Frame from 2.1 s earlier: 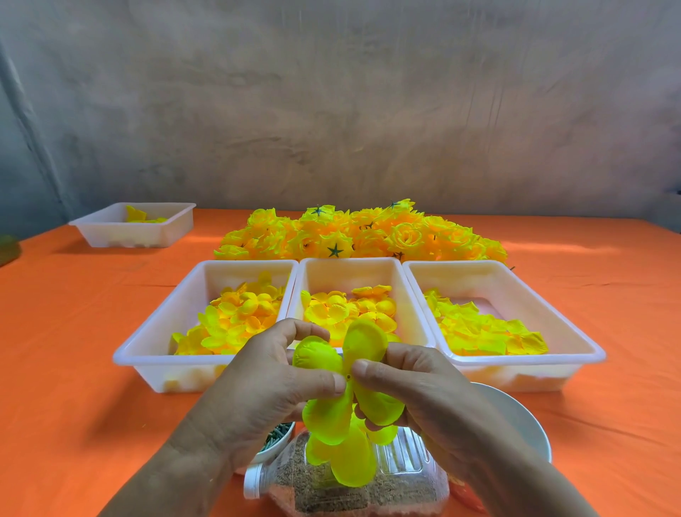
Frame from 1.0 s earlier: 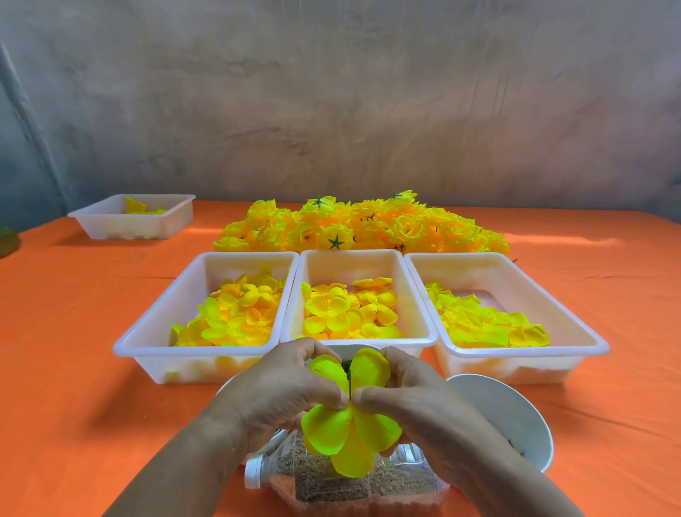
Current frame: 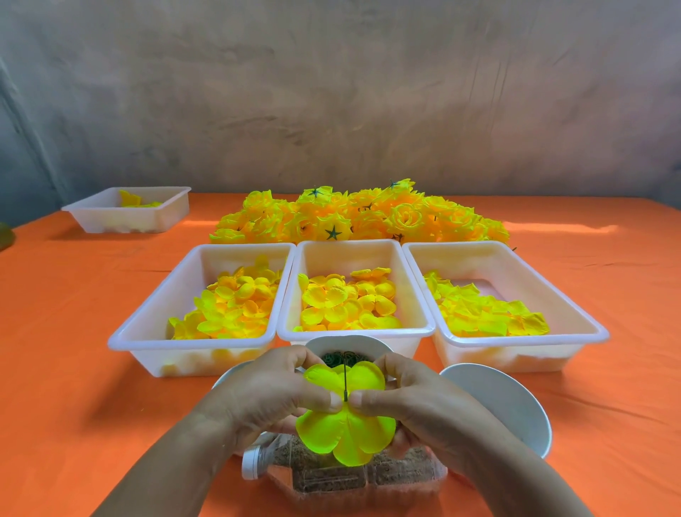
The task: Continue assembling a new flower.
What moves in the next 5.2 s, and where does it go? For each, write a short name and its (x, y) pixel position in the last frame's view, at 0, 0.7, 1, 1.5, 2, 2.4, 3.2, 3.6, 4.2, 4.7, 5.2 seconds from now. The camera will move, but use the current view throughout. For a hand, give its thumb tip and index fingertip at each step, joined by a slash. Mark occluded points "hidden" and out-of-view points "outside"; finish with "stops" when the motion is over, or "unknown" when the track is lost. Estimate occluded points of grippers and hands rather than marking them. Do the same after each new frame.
yellow rounded petal layer: (346, 408) (358, 417) (356, 419) (344, 421) stops
yellow pointed petal layer: hidden hidden hidden hidden hidden (452, 280) (403, 260) (338, 282) (343, 307) (343, 348) (345, 356)
left hand: (342, 408)/(332, 379) (400, 442)/(399, 412) (394, 446)/(397, 413) (349, 279)/(339, 299) (356, 312)/(338, 329) (349, 312)/(330, 328) (321, 241)/(336, 279) (344, 290)/(350, 271) (343, 319)/(356, 294) (339, 361)/(344, 334) (340, 370)/(343, 340)
right hand: (341, 402)/(353, 382) (402, 346)/(403, 343) (400, 344)/(401, 340) (459, 310)/(455, 316) (430, 268)/(440, 288) (457, 275)/(451, 278) (426, 268)/(432, 264) (370, 314)/(356, 301) (333, 290)/(343, 270) (340, 339)/(355, 322) (344, 348)/(355, 335)

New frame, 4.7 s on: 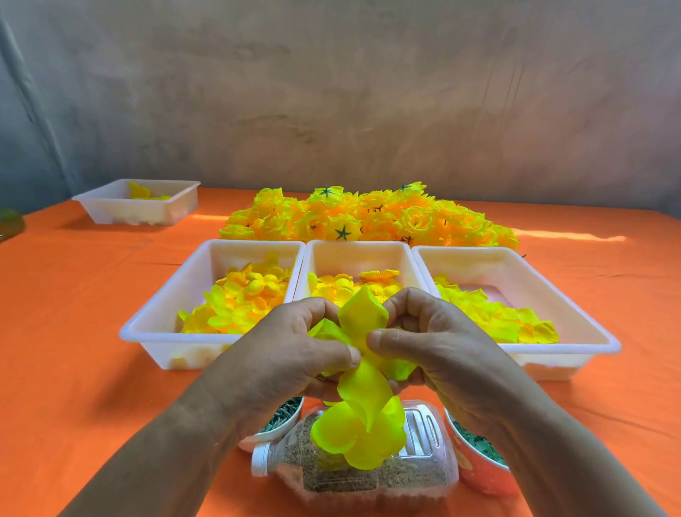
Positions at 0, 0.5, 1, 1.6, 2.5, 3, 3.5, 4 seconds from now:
yellow pointed petal layer: (362, 350) (363, 358) (362, 361) (361, 374) (361, 399) (359, 404) (356, 409) (353, 404)
left hand: (361, 362)/(365, 335) (361, 371)/(362, 341) (361, 369)/(364, 340) (362, 382)/(362, 351) (352, 396)/(359, 374) (347, 408)/(352, 380) (357, 396)/(341, 368) (346, 312)/(343, 311)
right hand: (361, 340)/(376, 324) (364, 349)/(375, 336) (365, 354)/(375, 341) (367, 366)/(373, 352) (372, 384)/(367, 360) (368, 397)/(364, 375) (364, 378)/(383, 353) (421, 330)/(429, 338)

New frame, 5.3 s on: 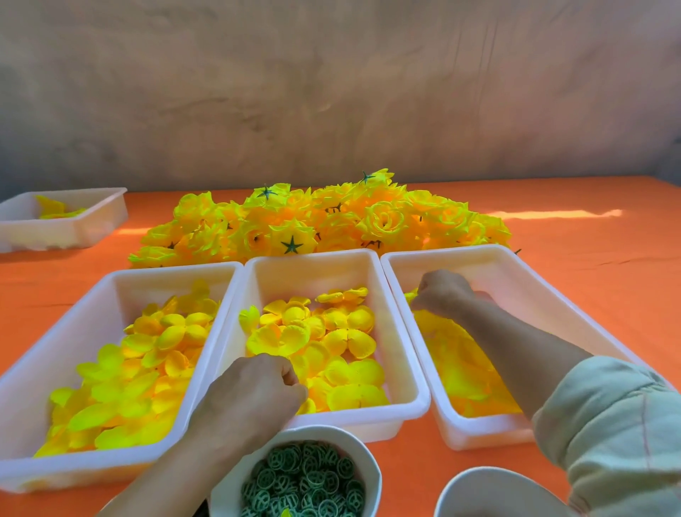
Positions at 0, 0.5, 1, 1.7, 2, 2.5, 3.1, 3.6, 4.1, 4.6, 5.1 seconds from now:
yellow pointed petal layer: (417, 300) (457, 266) (373, 309) (315, 373) (299, 366) (272, 417) outside outside outside outside outside
left hand: (299, 381)/(292, 392) (307, 377)/(294, 388) (289, 265)/(325, 319) (296, 337)/(288, 360) (276, 320)/(296, 324) (247, 465)/(286, 357) outside/(236, 470) outside/(234, 516) outside/(245, 510) outside outside
right hand: (415, 302)/(421, 297) (447, 237)/(448, 248) (379, 284)/(364, 302) (314, 321)/(317, 346) (284, 369)/(305, 353) (274, 399)/(285, 356) outside/(219, 469) outside outside outside outside

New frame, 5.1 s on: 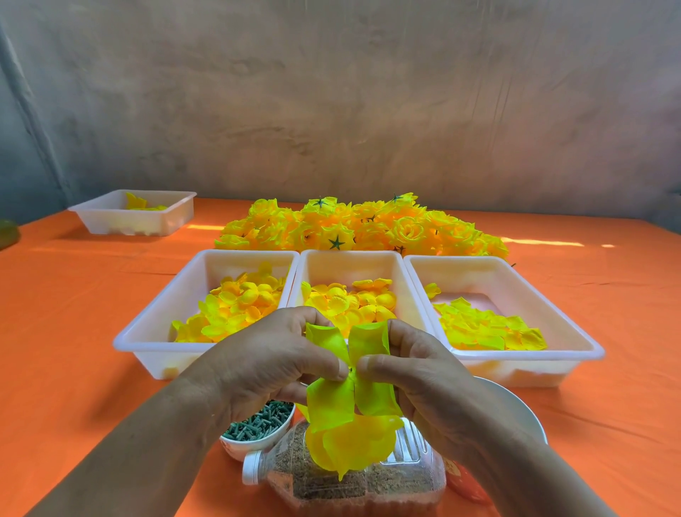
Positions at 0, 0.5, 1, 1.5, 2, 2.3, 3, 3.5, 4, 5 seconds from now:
yellow pointed petal layer: (351, 370) (349, 387) (349, 401) (347, 409) (347, 411) (353, 417) (351, 415) (354, 415) (354, 412) (348, 410)
green star-shaped calyx: hidden hidden hidden hidden hidden hidden hidden (456, 381) (398, 354) (341, 362)
left hand: (352, 383)/(348, 338) (343, 391)/(346, 355) (340, 401)/(345, 366) (330, 398)/(319, 354) (386, 433)/(389, 407) (387, 438)/(386, 417) (380, 430)/(379, 416) (384, 432)/(381, 415) (384, 424)/(382, 411) (379, 425)/(379, 413)
right hand: (353, 373)/(342, 346) (354, 384)/(354, 353) (357, 400)/(352, 367) (355, 399)/(363, 354) (428, 353)/(424, 357) (456, 390)/(457, 402) (449, 416)/(436, 420) (458, 372)/(479, 372) (402, 351)/(396, 334) (338, 367)/(331, 351)

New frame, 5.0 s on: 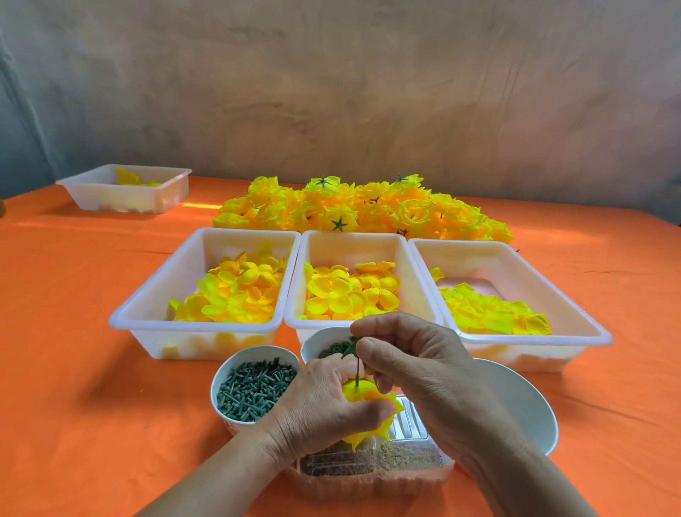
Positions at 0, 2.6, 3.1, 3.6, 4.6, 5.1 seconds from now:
yellow pointed petal layer: (363, 392) hidden hidden (366, 412) stops
green star-shaped calyx: (356, 343) hidden hidden (364, 381) (366, 389) (362, 396)

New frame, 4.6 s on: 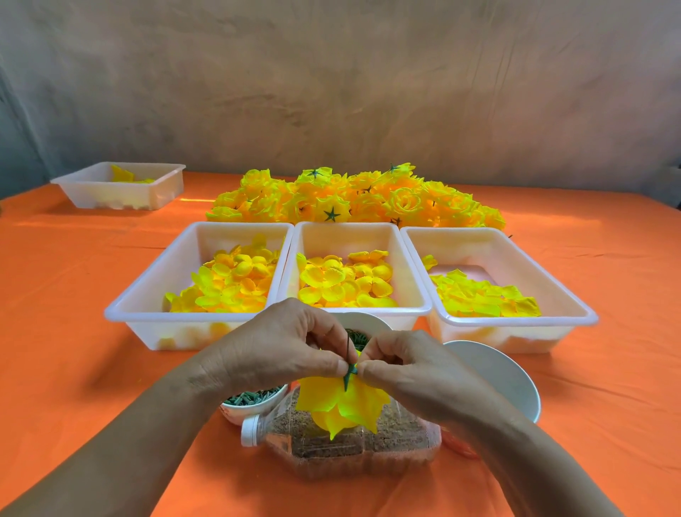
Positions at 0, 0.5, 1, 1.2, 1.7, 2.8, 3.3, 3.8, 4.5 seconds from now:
yellow fabric rose: (343, 399) (343, 399) (343, 399) (343, 399) (343, 399) (343, 389) (334, 388) (327, 374) (363, 228)
green star-shaped calyx: (350, 371) (347, 378) (346, 380) (344, 373) hidden (344, 375) (340, 376) (339, 361) hidden
left hand: (347, 367)/(357, 364) (345, 378)/(361, 368) (342, 380)/(354, 369) (317, 347)/(334, 321) (390, 355)/(377, 332) (342, 304)/(359, 308) (317, 295)/(323, 309) (320, 304)/(324, 311) (316, 295)/(322, 294)
right hand: (357, 364)/(358, 377) (354, 373)/(371, 381) (355, 374)/(367, 383) (361, 358)/(358, 356) (341, 372)/(347, 374) (342, 384)/(336, 360) (343, 373)/(338, 370) (343, 356)/(343, 357) (379, 249)/(379, 243)

